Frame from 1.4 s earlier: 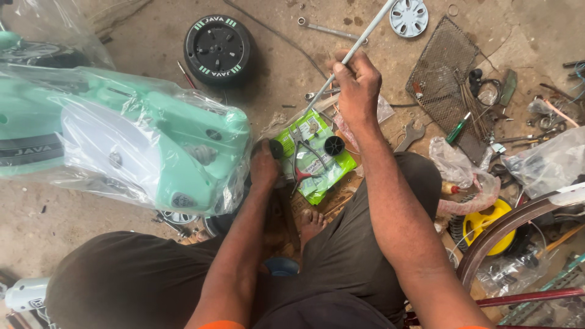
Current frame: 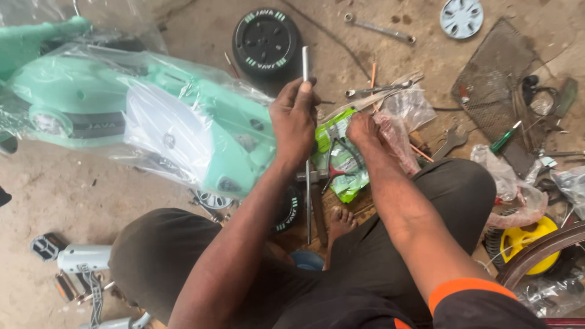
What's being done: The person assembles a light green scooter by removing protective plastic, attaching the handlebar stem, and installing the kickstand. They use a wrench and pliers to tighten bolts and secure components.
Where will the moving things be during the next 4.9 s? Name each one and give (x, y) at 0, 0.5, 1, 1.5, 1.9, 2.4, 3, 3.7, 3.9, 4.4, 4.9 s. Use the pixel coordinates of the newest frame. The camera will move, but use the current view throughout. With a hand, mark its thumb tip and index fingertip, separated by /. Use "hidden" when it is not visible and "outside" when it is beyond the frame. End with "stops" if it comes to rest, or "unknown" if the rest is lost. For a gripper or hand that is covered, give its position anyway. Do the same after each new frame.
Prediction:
long silver axle rod: (307, 146) (305, 143) (312, 151) (321, 175) (327, 157) (481, 109) (461, 102) (426, 83) (380, 94) (359, 84) (336, 94)
left hand: (307, 86)/(314, 81) (302, 80)/(311, 77) (323, 84)/(331, 82) (327, 92)/(337, 113) (345, 111)/(351, 118) (300, 104)/(305, 107) (303, 105)/(315, 110) (319, 120)/(314, 95) (346, 123)/(351, 88) (355, 99)/(366, 75) (341, 62)/(347, 62)
right hand: (351, 122)/(351, 119) (351, 118)/(352, 116) (348, 101)/(346, 94) (337, 108)/(339, 97) (380, 81)/(368, 82) outside outside (535, 65)/(517, 51) (442, 82)/(425, 72) (355, 106)/(358, 61) (329, 107)/(328, 94)

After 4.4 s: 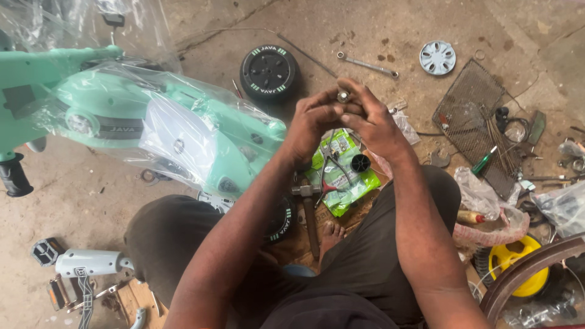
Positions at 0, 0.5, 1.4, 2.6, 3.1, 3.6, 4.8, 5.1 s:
long silver axle rod: (342, 99) (324, 107) (384, 67) (407, 62) (412, 59) (446, 70) (391, 74) (383, 76)
black JAVA wheel: (270, 73) (270, 73) (270, 73) (275, 60) (305, 75) (291, 70) (403, 71) (398, 74)
small metal washer: hidden hidden (382, 67) (410, 63) (417, 60) (465, 70) hidden hidden
left hand: (338, 110)/(347, 92) (325, 77)/(330, 79) (278, 82)/(280, 100) (268, 73)/(264, 77) (292, 82)/(266, 75) (277, 82)/(244, 74) (324, 144)/(327, 138) (337, 155)/(337, 153)
right hand: (338, 115)/(341, 80) (319, 122)/(319, 112) (369, 66)/(369, 59) (394, 57)/(393, 54) (400, 55)/(399, 50) (442, 65)/(439, 60) (439, 87)/(428, 75) (436, 95)/(423, 84)

